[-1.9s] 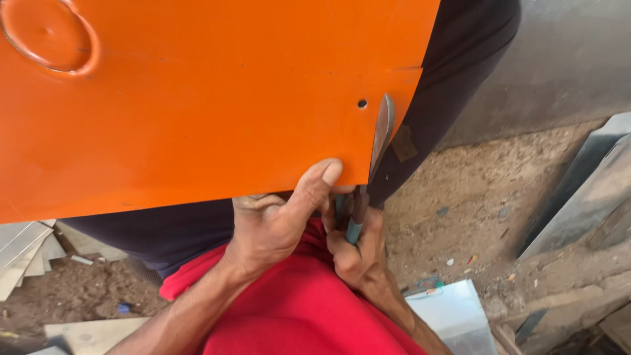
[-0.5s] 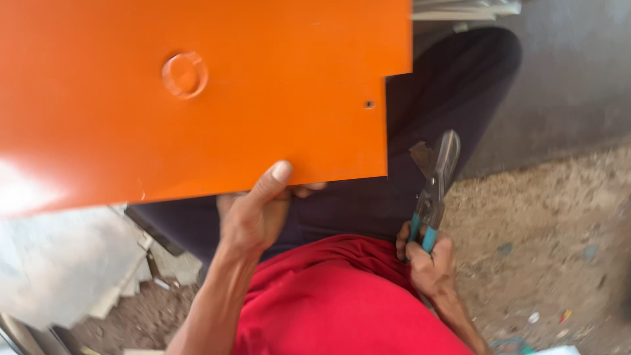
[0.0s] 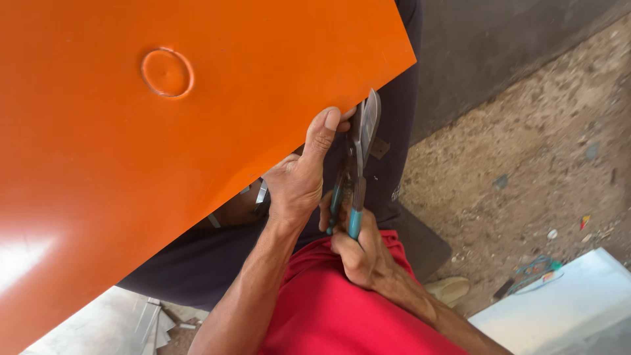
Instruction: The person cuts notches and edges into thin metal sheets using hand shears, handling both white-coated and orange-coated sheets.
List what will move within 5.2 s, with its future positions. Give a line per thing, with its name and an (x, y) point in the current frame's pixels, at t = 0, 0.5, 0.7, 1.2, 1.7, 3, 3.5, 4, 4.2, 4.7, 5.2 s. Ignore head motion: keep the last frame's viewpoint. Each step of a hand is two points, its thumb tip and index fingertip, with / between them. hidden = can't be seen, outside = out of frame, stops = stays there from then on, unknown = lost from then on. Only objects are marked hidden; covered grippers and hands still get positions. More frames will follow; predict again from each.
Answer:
orange-coated metal sheet: (168, 123) (170, 126) (161, 134) (50, 251) (68, 256) outside (72, 188) (86, 189) (84, 194) (89, 217) (101, 213)
teal-handled metal shears: (357, 170) (361, 155) (359, 168) (327, 201) (289, 187) (329, 182) (319, 193) (349, 198) (329, 202) (320, 200) (320, 180)
left hand: (334, 116)/(335, 106) (329, 115)/(329, 102) (326, 117)/(328, 113) (143, 295)/(125, 277) (154, 296)/(123, 269) (104, 291)/(106, 286) (238, 177)/(238, 162) (73, 292)/(88, 288) (138, 234)/(125, 226) (164, 237)/(160, 221) (158, 233)/(159, 219)
right hand: (340, 242)/(325, 220) (345, 223)/(333, 216) (338, 235)/(321, 216) (376, 237)/(335, 212) (341, 223)/(315, 196) (359, 239)/(340, 222) (324, 260)/(313, 236) (358, 244)/(347, 238) (357, 252)/(342, 233) (359, 250)/(342, 222) (366, 211)/(364, 205)

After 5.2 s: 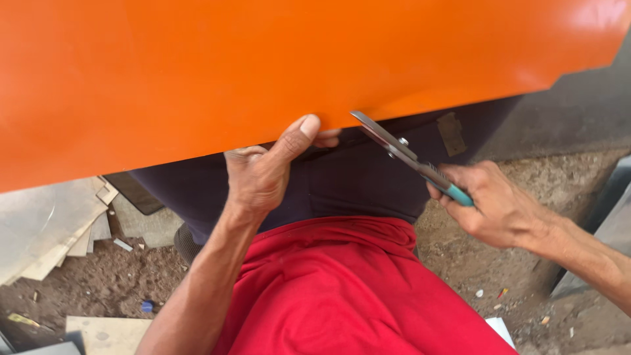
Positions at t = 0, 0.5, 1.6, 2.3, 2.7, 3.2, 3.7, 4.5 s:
orange-coated metal sheet: (266, 69) (233, 40) (183, 20) outside (83, 18) (47, 124) (72, 118) (110, 100)
teal-handled metal shears: (410, 161) (360, 163) (415, 182) (414, 190) (431, 176) (298, 181) (304, 146) (327, 147)
left hand: (310, 123)/(315, 110) (361, 96)/(361, 84) (368, 151)/(368, 114) (473, 105)/(477, 116) (6, 204)/(42, 166) (147, 171)/(161, 155) (141, 160)/(151, 141) (298, 107)/(301, 93)
right hand: (450, 204)/(441, 199) (316, 235)/(313, 212) (392, 239)/(385, 227) (397, 228)/(387, 210) (411, 215)/(400, 204) (374, 218)/(333, 184) (378, 172)/(375, 161) (311, 216)/(309, 210)

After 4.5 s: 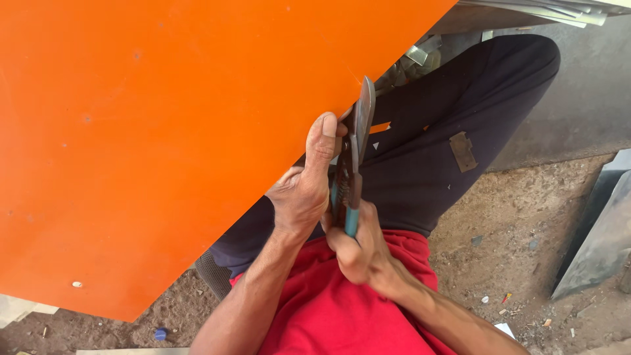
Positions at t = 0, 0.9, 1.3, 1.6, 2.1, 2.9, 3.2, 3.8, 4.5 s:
orange-coated metal sheet: (168, 123) (133, 127) (138, 107) (245, 82) (291, 71) (298, 57) (297, 94) (305, 75) (435, 94)
teal-handled metal shears: (353, 163) (396, 211) (404, 229) (404, 229) (404, 229) (404, 229) (404, 229) (404, 229) (371, 259)
small notched metal marking gauge: (462, 152) (462, 152) (457, 166) (477, 165) (455, 136) (517, 119) (491, 126) (465, 194) (465, 194)
left hand: (329, 128)/(331, 115) (284, 147)/(294, 123) (33, 304)/(57, 250) (298, 196)/(295, 197) (367, 169)/(372, 183) (382, 177)/(385, 190) (397, 179)/(400, 199) (367, 164)/(354, 161) (514, 168)/(499, 160)
right hand: (337, 228)/(333, 222) (421, 248)/(439, 244) (453, 173)/(472, 158) (477, 173)/(487, 166) (482, 147)/(475, 139) (552, 156)/(549, 120) (511, 141)/(514, 136) (419, 235)/(431, 211) (389, 292)/(386, 279)

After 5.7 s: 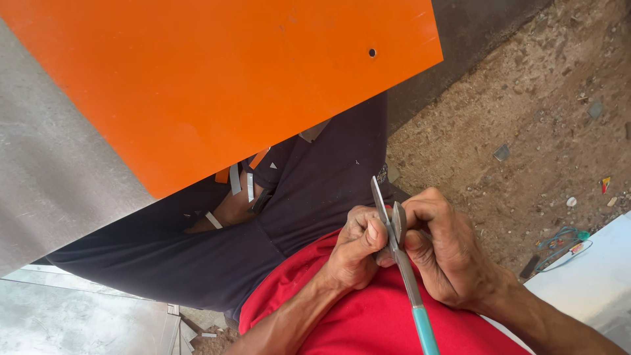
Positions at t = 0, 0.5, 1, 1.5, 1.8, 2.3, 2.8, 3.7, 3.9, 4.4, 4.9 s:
orange-coated metal sheet: (187, 84) (187, 84) (187, 84) (172, 84) (185, 89) (190, 93) (89, 152) (63, 219) (63, 220) (66, 205) (79, 195)
teal-handled metal shears: (400, 251) (397, 230) (411, 188) (485, 171) (372, 161) (366, 150) (339, 199) (187, 260) (199, 247) (192, 245) (176, 238)
left hand: (370, 226)/(391, 247) (376, 191)/(412, 205) (398, 164)/(434, 173) (309, 94)/(323, 87) (316, 106)/(329, 97) (313, 105)/(322, 98) (197, 190)/(190, 163) (147, 259)/(156, 247) (152, 258)/(162, 248) (181, 247)/(185, 244) (202, 239)/(203, 237)
right hand: (403, 238)/(401, 220) (456, 241)/(413, 192) (388, 256)/(394, 244) (441, 213)/(430, 186) (384, 239)/(353, 202) (378, 220)/(369, 213) (384, 220)/(380, 223) (297, 246)/(273, 217) (298, 228)/(292, 218) (293, 222)/(290, 210) (292, 211)/(289, 201)

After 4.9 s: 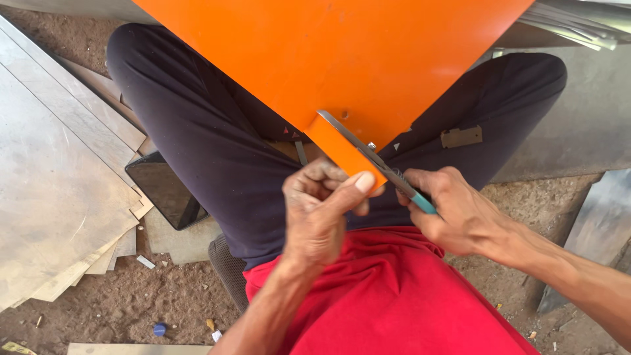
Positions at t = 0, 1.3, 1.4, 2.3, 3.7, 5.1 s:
orange-coated metal sheet: (345, 59) (249, 57) (249, 55) (356, 22) (291, 64) (259, 98)
teal-handled metal shears: (381, 165) (270, 184) (268, 184) (524, 152) (467, 156) (365, 136)
left hand: (362, 180)/(350, 178) (204, 168)/(188, 129) (210, 166)/(198, 129) (431, 122)/(427, 122) (325, 145)/(312, 131) (291, 139)/(300, 125)
right hand: (419, 210)/(410, 201) (393, 181)/(362, 161) (392, 180)/(361, 158) (427, 243)/(404, 208) (436, 213)/(430, 207) (447, 160)/(416, 141)

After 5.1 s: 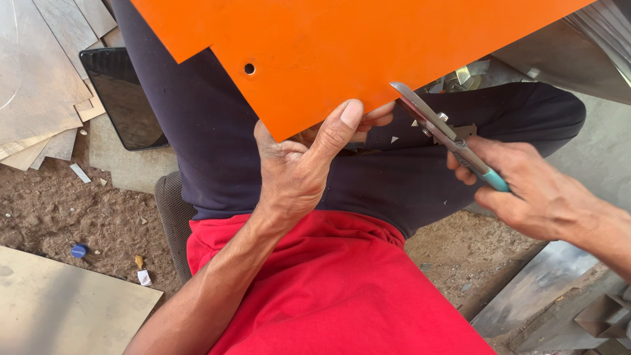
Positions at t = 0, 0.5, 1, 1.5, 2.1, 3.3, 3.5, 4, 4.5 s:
orange-coated metal sheet: (335, 44) (339, 44) (348, 56) (352, 60) (331, 58) outside outside outside outside
teal-handled metal shears: (450, 140) (431, 151) (453, 137) (446, 148) (407, 167) (538, 294) stops
left hand: (353, 110)/(366, 97) (364, 108)/(370, 94) (363, 109)/(368, 113) (360, 117)/(360, 111) (355, 121)/(355, 114) (378, 85)/(363, 102) (461, 303)/(478, 282) outside outside
right hand: (486, 193)/(457, 160) (415, 237)/(399, 199) (460, 189)/(445, 169) (481, 193)/(471, 186) (378, 229)/(371, 212) (388, 253)/(409, 225) (375, 216)/(389, 186) (416, 147)/(396, 152) (487, 282)/(490, 278)

